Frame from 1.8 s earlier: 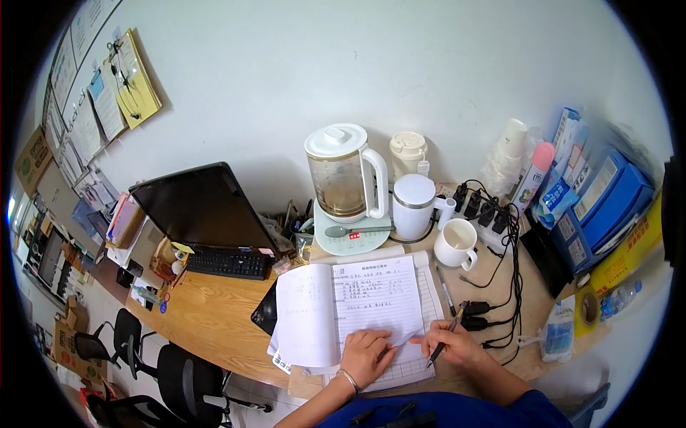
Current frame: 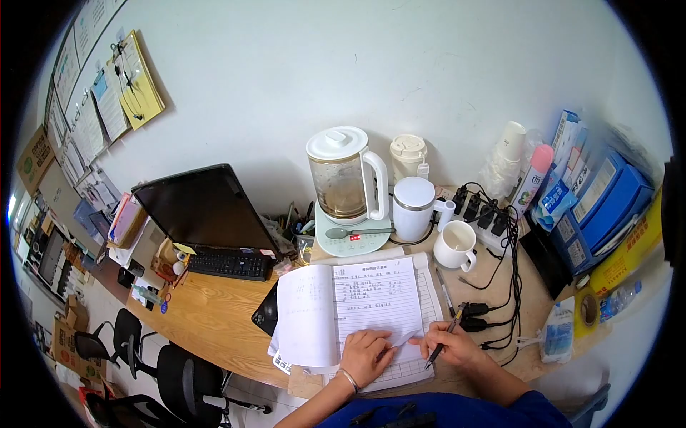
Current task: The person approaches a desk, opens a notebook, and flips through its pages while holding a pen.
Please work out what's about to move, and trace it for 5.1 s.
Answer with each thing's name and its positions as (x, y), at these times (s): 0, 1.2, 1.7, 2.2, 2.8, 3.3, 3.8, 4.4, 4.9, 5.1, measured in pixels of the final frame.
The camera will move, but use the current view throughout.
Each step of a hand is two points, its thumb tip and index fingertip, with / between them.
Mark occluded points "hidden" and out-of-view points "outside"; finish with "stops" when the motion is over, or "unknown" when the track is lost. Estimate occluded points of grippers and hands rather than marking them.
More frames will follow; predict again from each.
black pen: (445, 339) (445, 339) (444, 341) (445, 340) (444, 340) (440, 342) (443, 340) (462, 325) (458, 321) (457, 321)
left hand: (393, 350)/(387, 348) (393, 350)/(387, 348) (393, 350)/(387, 348) (393, 350)/(386, 348) (358, 344)/(352, 345) (284, 359)/(281, 352) (290, 344)/(270, 331) (417, 365)/(421, 344) (411, 361)/(408, 335) (411, 359)/(407, 337)
right hand: (429, 332)/(435, 343) (429, 332)/(436, 344) (428, 334)/(435, 345) (427, 334)/(435, 345) (429, 332)/(435, 343) (427, 334)/(433, 344) (428, 332)/(429, 345) (449, 318)/(453, 330) (443, 315)/(448, 327) (443, 315)/(447, 327)

